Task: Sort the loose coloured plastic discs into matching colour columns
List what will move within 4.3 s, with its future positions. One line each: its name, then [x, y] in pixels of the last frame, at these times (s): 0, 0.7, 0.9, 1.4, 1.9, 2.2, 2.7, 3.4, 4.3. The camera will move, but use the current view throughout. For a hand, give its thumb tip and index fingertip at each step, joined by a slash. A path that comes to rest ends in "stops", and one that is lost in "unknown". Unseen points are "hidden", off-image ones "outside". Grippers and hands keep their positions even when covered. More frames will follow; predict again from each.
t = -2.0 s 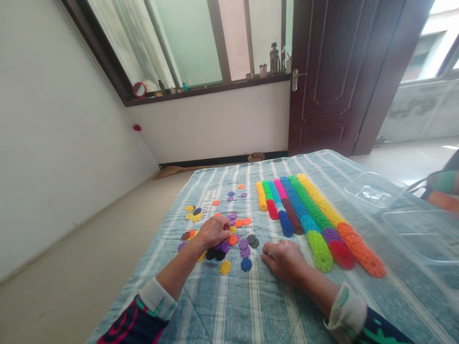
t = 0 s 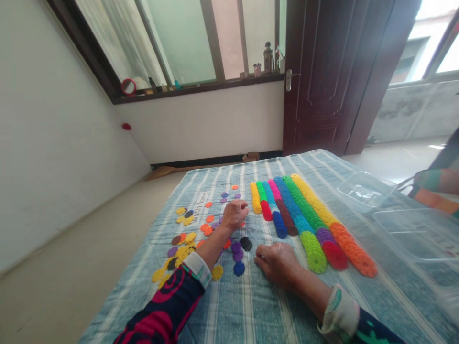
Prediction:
yellow plastic disc: hidden hidden hidden [228, 230] [250, 214] [258, 211] stops
left hand: [245, 209]/[248, 209] [224, 232]/[229, 231] [225, 232]/[229, 230] [225, 228]/[222, 228] [248, 215]/[246, 217] [254, 211]/[254, 213] [255, 212]/[254, 212] [219, 238]/[218, 242] [214, 277]/[213, 277]

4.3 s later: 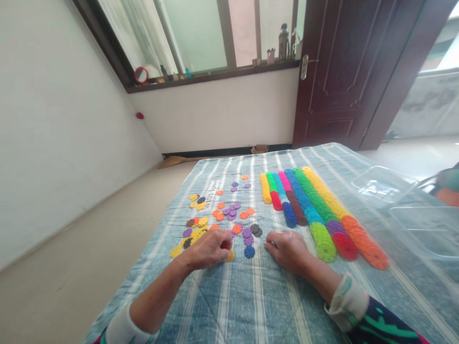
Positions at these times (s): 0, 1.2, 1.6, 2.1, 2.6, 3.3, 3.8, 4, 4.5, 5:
yellow plastic disc: [229, 256] [266, 199] [267, 201] [267, 201] [267, 201] [267, 201] hidden hidden hidden hidden
yellow plastic disc: hidden hidden hidden hidden [203, 234] [242, 212] [267, 199] [267, 201] stops
left hand: [225, 255]/[224, 255] [262, 198]/[264, 197] [232, 205]/[234, 208] [194, 238]/[191, 245] [202, 238]/[198, 240] [240, 213]/[237, 215] [263, 199]/[265, 198] [264, 201]/[264, 198] [264, 202]/[264, 202] [221, 215]/[221, 220]

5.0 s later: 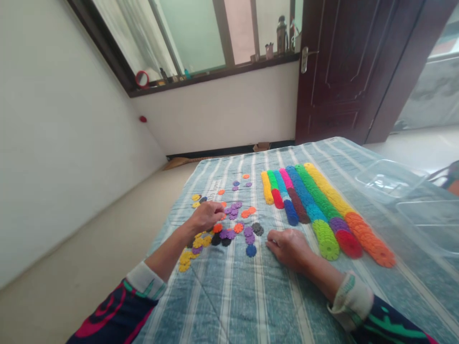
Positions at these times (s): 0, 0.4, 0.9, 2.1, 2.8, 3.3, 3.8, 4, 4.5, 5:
yellow plastic disc: hidden hidden [204, 235] [269, 200] [269, 201] [269, 201] [269, 201] [269, 201] hidden hidden
yellow plastic disc: hidden hidden hidden hidden hidden [201, 249] [206, 239] [227, 223] [268, 200] [270, 201]
left hand: [223, 215]/[222, 220] [205, 243]/[204, 245] [206, 234]/[201, 236] [265, 199]/[266, 199] [200, 243]/[197, 245] [203, 250]/[198, 252] [210, 237]/[202, 240] [229, 223]/[225, 224] [266, 200]/[266, 201] [262, 200]/[263, 200]

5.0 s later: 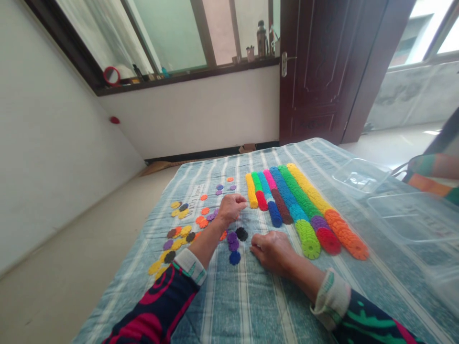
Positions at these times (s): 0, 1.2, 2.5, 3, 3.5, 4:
yellow plastic disc: hidden [172, 269] [248, 211] [254, 205] stops
left hand: [247, 205]/[247, 204] [171, 278]/[180, 274] [246, 212]/[248, 212] [252, 204]/[254, 203] [238, 209]/[239, 208] [162, 273]/[160, 277]

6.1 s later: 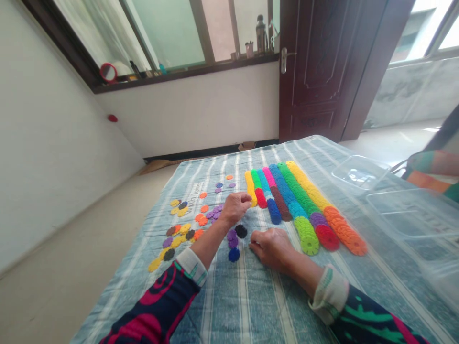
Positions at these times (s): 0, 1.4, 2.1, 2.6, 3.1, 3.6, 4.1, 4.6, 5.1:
yellow plastic disc: [160, 283] [160, 283] [160, 283] [160, 283] [160, 283] [160, 283] [163, 287] [201, 249] [251, 204]
left hand: [250, 204]/[252, 203] [253, 202]/[250, 200] [252, 201]/[251, 201] [249, 202]/[250, 201] [245, 203]/[247, 203] [181, 238]/[180, 244] [159, 294]/[158, 293] [202, 249]/[197, 253] [250, 203]/[251, 204]

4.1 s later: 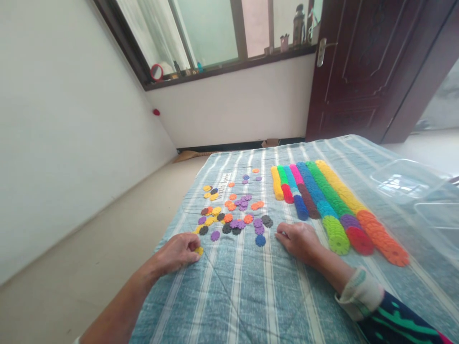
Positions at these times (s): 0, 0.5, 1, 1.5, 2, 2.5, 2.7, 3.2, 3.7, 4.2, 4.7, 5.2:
yellow plastic disc: [199, 251] [232, 226] [277, 195] [278, 196] [278, 196] [278, 196] [278, 196] hidden hidden hidden hidden hidden
yellow plastic disc: [192, 233] [192, 233] [192, 233] [192, 233] [192, 233] [192, 233] [202, 220] [277, 194] [279, 193] [278, 195] stops
left hand: [197, 256]/[195, 255] [233, 226]/[228, 229] [276, 194]/[276, 196] [272, 190]/[273, 192] [207, 219]/[204, 225] [193, 234]/[189, 236] [205, 221]/[202, 225] [275, 195]/[278, 197] [277, 193]/[280, 191] [277, 195]/[277, 194] [275, 194]/[275, 194] [209, 218]/[206, 223]

